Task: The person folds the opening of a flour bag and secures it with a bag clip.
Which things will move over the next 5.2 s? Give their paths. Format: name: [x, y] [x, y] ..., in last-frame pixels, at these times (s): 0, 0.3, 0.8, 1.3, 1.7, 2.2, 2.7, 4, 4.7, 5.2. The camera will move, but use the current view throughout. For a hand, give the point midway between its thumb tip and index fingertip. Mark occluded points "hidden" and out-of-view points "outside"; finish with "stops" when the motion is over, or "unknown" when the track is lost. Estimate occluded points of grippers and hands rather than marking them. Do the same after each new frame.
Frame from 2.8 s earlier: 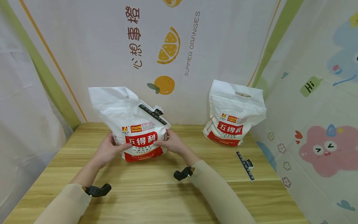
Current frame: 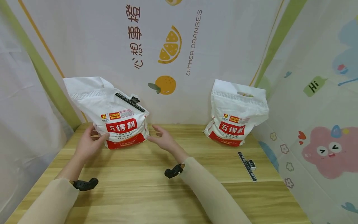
white flour bag with red label: [236, 114] [236, 114] [236, 114] [236, 114] [236, 114] [236, 114] [236, 114] [235, 113] [230, 117] [220, 120]
left hand: [100, 129] [103, 139] [130, 141] [151, 135] [168, 132] [187, 128] [199, 128] [214, 117] [207, 122] [196, 127]
right hand: [146, 131] [157, 134] [176, 138] [198, 141] [221, 135] [243, 129] [252, 128] [242, 127] [236, 128] [226, 133]

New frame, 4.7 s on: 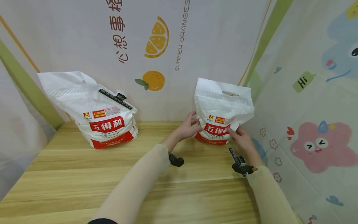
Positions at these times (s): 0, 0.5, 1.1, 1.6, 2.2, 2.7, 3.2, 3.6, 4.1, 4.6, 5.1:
white flour bag with red label: [221, 113] [211, 118] [194, 123] [181, 128] [171, 131] [165, 131] [161, 132] stops
left hand: [197, 119] [186, 125] [168, 134] [157, 139] [148, 141] [142, 141] [138, 142] [136, 142] [119, 117] [146, 103] [177, 100]
right hand: [227, 125] [218, 130] [204, 136] [194, 140] [185, 143] [180, 144] [177, 144] [179, 144] [191, 135] [195, 128] [193, 127]

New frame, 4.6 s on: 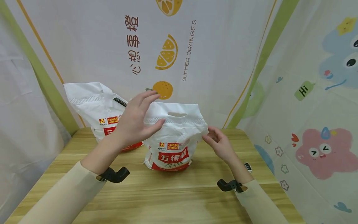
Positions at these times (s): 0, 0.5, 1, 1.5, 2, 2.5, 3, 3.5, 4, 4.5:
left hand: [158, 108] [185, 106] [189, 110] [191, 111] [188, 110] [186, 114] [178, 118] [180, 122] [180, 114] [177, 115]
right hand: [201, 133] [199, 132] [197, 132] [195, 131] [195, 133] [195, 133] [198, 136] [194, 135] stops

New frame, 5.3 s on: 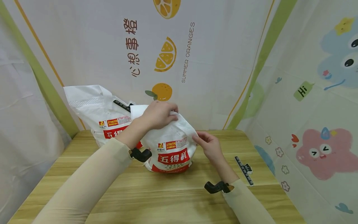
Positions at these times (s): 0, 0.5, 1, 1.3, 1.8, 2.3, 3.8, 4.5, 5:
left hand: [174, 117] [175, 116] [177, 116] [179, 120] [179, 120] [181, 121] [175, 121] [173, 119] [173, 118]
right hand: [190, 136] [190, 135] [186, 132] [185, 131] [183, 129] [183, 129] [186, 136] [191, 137] [193, 139]

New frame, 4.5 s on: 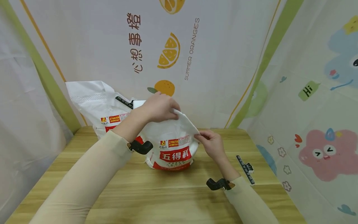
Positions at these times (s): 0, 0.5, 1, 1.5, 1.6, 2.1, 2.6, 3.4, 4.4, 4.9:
right hand: [193, 135] [195, 137] [197, 138] [198, 139] [198, 139] [198, 139] [198, 139] [214, 140] [245, 157] [249, 163]

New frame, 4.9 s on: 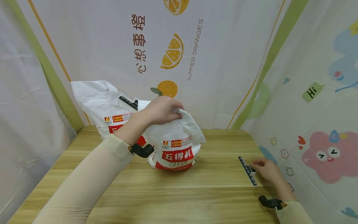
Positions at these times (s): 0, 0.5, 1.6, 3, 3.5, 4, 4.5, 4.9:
black and white bag clip: [248, 170] [248, 171] [247, 171] [245, 145] [244, 139] [243, 134] [240, 133] [238, 132]
right hand: [251, 164] [250, 167] [247, 168] [247, 146] [247, 139] [245, 136] [243, 134] [241, 131]

